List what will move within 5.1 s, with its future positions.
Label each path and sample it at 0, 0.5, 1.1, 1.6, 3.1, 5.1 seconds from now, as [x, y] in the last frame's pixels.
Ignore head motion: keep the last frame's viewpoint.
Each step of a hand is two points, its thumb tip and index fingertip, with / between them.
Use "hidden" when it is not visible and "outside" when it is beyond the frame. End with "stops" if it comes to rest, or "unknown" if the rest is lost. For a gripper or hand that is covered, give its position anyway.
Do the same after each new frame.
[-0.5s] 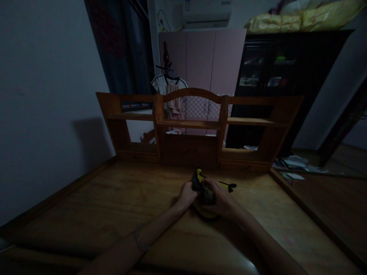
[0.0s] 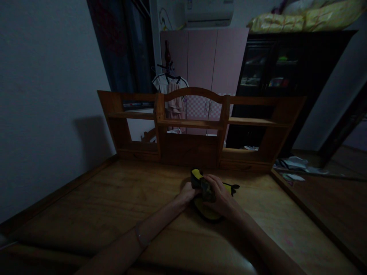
small clear glass cup: [208, 191] [208, 190] [210, 187] [215, 181] [215, 185] [210, 193]
yellow and gray cleaning cloth: [206, 199] [207, 200] [205, 196] [202, 190] [208, 197] hidden
left hand: [206, 190]/[205, 185] [205, 190]/[203, 186] [203, 186]/[202, 184] [198, 177]/[200, 180] [205, 182]/[205, 171] unknown
right hand: [206, 201]/[204, 177] [205, 199]/[204, 177] [208, 196]/[209, 175] [210, 188]/[221, 167] [215, 190]/[216, 171] [205, 204]/[209, 180]

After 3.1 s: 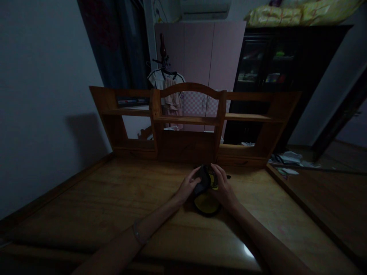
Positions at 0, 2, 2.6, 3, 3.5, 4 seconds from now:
small clear glass cup: [212, 180] [207, 188] [206, 188] [205, 189] [207, 186] [211, 181]
yellow and gray cleaning cloth: [205, 192] hidden [214, 196] stops
right hand: [212, 185]/[212, 166] [202, 198]/[206, 175] [201, 199]/[204, 176] [200, 201]/[204, 176] [201, 196]/[207, 173] [205, 188]/[215, 168]

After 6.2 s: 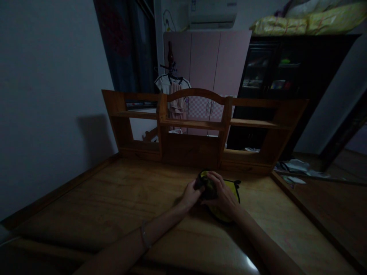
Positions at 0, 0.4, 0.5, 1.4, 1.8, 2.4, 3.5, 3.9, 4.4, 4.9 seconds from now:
yellow and gray cleaning cloth: [214, 196] [212, 192] [212, 192] [211, 191] [211, 189] [210, 188] [207, 186] [206, 187] [206, 186] [206, 184]

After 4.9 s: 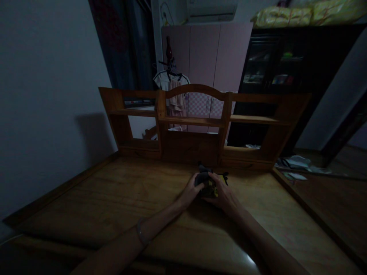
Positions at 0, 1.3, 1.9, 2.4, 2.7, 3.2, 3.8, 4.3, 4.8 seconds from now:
small clear glass cup: [209, 188] [208, 190] [208, 190] [208, 190] [209, 189] [208, 188] [210, 188] [214, 187] [217, 187]
right hand: [205, 196]/[209, 174] [207, 199]/[202, 177] [206, 199]/[206, 178] [207, 200]/[205, 175] [206, 198]/[207, 175] [205, 197]/[209, 174] [207, 195]/[212, 174] [208, 192]/[218, 173] [207, 194]/[219, 172]

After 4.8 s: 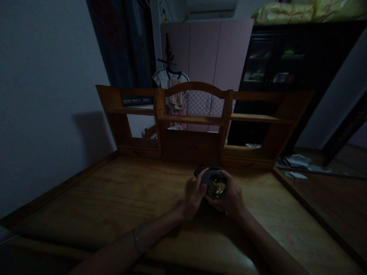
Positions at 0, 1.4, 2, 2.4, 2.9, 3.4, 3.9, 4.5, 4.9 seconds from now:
yellow and gray cleaning cloth: [210, 181] [214, 186] [213, 190] [213, 192] stops
left hand: [205, 184]/[208, 170] [208, 184]/[212, 169] [213, 197]/[214, 172] [213, 199]/[213, 174] [213, 203]/[212, 175] [211, 200]/[213, 181] [211, 196]/[213, 183] [195, 172]/[199, 169] [201, 175]/[210, 177]
right hand: [207, 194]/[220, 172] [214, 192]/[227, 170] [212, 198]/[220, 175] [212, 199]/[219, 176] [211, 202]/[218, 177] [212, 201]/[218, 178] [210, 200]/[217, 177] [215, 192]/[219, 172] [214, 193]/[217, 173]

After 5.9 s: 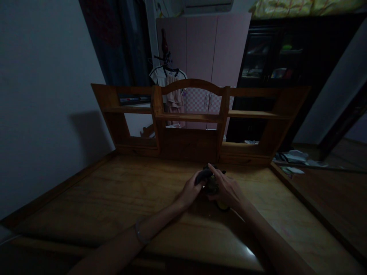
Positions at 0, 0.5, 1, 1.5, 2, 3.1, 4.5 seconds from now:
small clear glass cup: [210, 184] [211, 182] [213, 177] [210, 182] [207, 182] [209, 182] [209, 183]
yellow and gray cleaning cloth: [210, 186] [210, 184] [210, 183] [206, 182] [203, 179] [204, 181] [205, 181]
left hand: [207, 180]/[207, 171] [204, 174]/[206, 169] [204, 176]/[207, 178] [205, 177]/[206, 177] [201, 178]/[201, 178] [206, 180]/[205, 177] [206, 179]/[206, 181]
right hand: [211, 195]/[211, 167] [208, 189]/[215, 161] [211, 185]/[218, 161] [208, 190]/[210, 168] [205, 191]/[206, 165] [210, 189]/[207, 169] [205, 192]/[209, 170]

